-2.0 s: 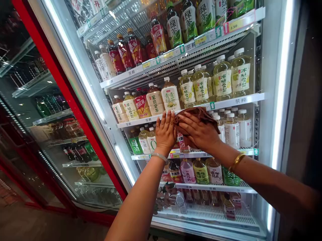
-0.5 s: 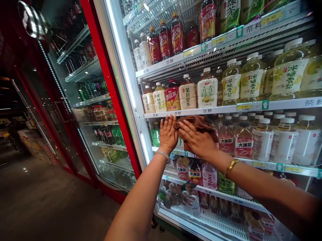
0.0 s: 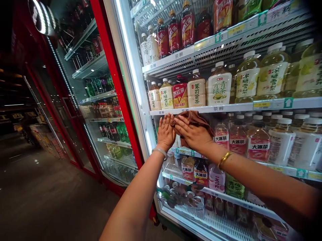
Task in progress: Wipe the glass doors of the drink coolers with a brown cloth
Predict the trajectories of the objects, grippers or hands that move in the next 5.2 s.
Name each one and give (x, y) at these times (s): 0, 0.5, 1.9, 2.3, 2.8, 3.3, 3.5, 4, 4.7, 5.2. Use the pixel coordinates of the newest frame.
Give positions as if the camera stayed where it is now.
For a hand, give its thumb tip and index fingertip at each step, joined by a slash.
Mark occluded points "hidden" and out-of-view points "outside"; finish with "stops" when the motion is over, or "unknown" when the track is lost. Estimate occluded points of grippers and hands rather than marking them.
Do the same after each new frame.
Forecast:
brown cloth: (192, 125) (178, 129) (171, 149) (179, 154) (193, 160) (193, 168) (192, 160) (204, 175) (235, 188) (240, 192)
left hand: (174, 128)/(174, 116) (162, 131)/(162, 119) (158, 148)/(154, 138) (166, 155)/(160, 146) (170, 157)/(164, 149) (176, 165)/(168, 156) (178, 169)/(171, 160) (189, 171)/(180, 162) (205, 183)/(199, 172) (205, 182)/(199, 172)
right hand: (185, 133)/(177, 125) (171, 137)/(164, 129) (168, 157)/(159, 149) (176, 163)/(166, 154) (185, 168)/(176, 159) (189, 173)/(179, 166) (187, 172)/(178, 164) (194, 181)/(187, 172) (218, 195)/(213, 186) (223, 196)/(219, 188)

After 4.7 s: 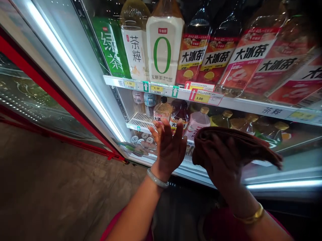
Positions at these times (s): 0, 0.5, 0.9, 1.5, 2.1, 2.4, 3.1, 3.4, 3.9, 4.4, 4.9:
brown cloth: (234, 146) (242, 152) (231, 154) (224, 150) (268, 159) (268, 166) outside outside outside outside outside
left hand: (182, 139)/(179, 125) (184, 138)/(180, 124) (187, 140)/(180, 124) (186, 141)/(180, 124) (207, 147)/(214, 132) (226, 158)/(246, 145) (266, 174)/(305, 167) (276, 177)/outside (300, 176)/outside outside outside
right hand: (197, 152)/(197, 144) (205, 153)/(206, 146) (200, 153)/(203, 145) (201, 157)/(198, 149) (229, 161)/(228, 156) (234, 168)/(231, 165) (284, 176)/(313, 174) (293, 180)/outside outside outside outside

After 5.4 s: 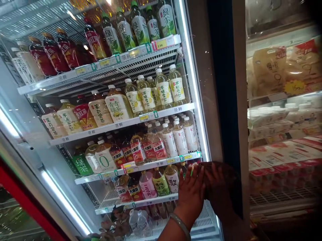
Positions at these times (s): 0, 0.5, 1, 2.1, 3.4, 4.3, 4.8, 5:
brown cloth: (217, 174) (210, 179) (190, 180) (161, 181) (111, 200) (82, 195) (68, 190) (57, 192)
left hand: (203, 185)/(203, 171) (193, 186)/(192, 172) (173, 189)/(171, 174) (147, 195)/(144, 180) (105, 206)/(99, 189) (85, 206)/(82, 191) (63, 202)/(67, 187) (55, 200)/(63, 185)
right hand: (206, 181)/(202, 169) (200, 186)/(194, 175) (183, 189)/(174, 180) (156, 194)/(147, 185) (110, 211)/(92, 207) (78, 210)/(61, 202) (63, 207)/(45, 199) (57, 205)/(36, 199)

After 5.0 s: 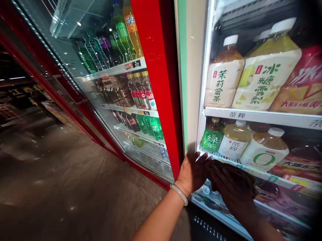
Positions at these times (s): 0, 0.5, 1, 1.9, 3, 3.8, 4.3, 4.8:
brown cloth: (230, 176) (228, 163) (240, 117) (230, 34) hidden hidden hidden hidden
left hand: (206, 169)/(211, 158) (201, 159)/(205, 145) (189, 124)/(195, 96) (192, 50)/outside outside outside unknown
right hand: (224, 185)/(212, 173) (218, 173)/(204, 160) (228, 130)/(202, 108) (212, 67)/(190, 10) unknown

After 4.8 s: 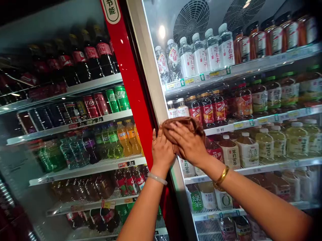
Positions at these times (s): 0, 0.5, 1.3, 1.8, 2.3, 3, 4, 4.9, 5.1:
brown cloth: (183, 133) (181, 126) (178, 67) (162, 70) (169, 70) (180, 52) (172, 67) (196, 59) (208, 44)
left hand: (172, 139)/(170, 124) (169, 132)/(168, 116) (162, 98)/(160, 84) (162, 99)/(161, 90) (158, 74)/(154, 56) (159, 74)/(153, 57) (160, 78)/(157, 59) (178, 67)/(175, 47) (178, 66)/(175, 48)
right hand: (181, 140)/(173, 129) (180, 135)/(170, 123) (171, 83)/(161, 69) (160, 79)/(149, 67) (164, 76)/(157, 62) (170, 63)/(164, 51) (169, 80)/(162, 67) (189, 73)/(182, 61) (196, 60)/(189, 47)

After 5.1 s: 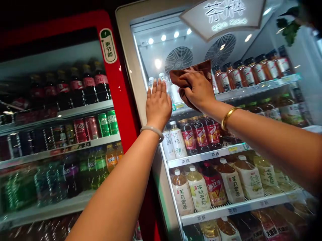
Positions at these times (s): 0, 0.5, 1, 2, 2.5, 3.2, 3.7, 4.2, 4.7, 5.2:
brown cloth: (192, 80) (198, 80) (192, 80) (203, 86) (222, 73) (232, 65) (233, 68) (244, 75) (247, 73) (249, 74)
left hand: (168, 97)/(165, 82) (167, 97)/(165, 82) (168, 96)/(165, 81) (186, 94)/(184, 79) (197, 86)/(192, 70) (207, 80)/(204, 66) (215, 77)/(210, 63) (222, 81)/(219, 66) (224, 80)/(221, 66) (224, 79)/(223, 64)
right hand: (183, 92)/(176, 82) (189, 91)/(183, 82) (183, 94)/(178, 83) (199, 95)/(190, 85) (216, 83)/(208, 76) (222, 75)/(215, 68) (228, 76)/(220, 66) (239, 82)/(231, 75) (239, 82)/(234, 78) (244, 86)/(238, 71)

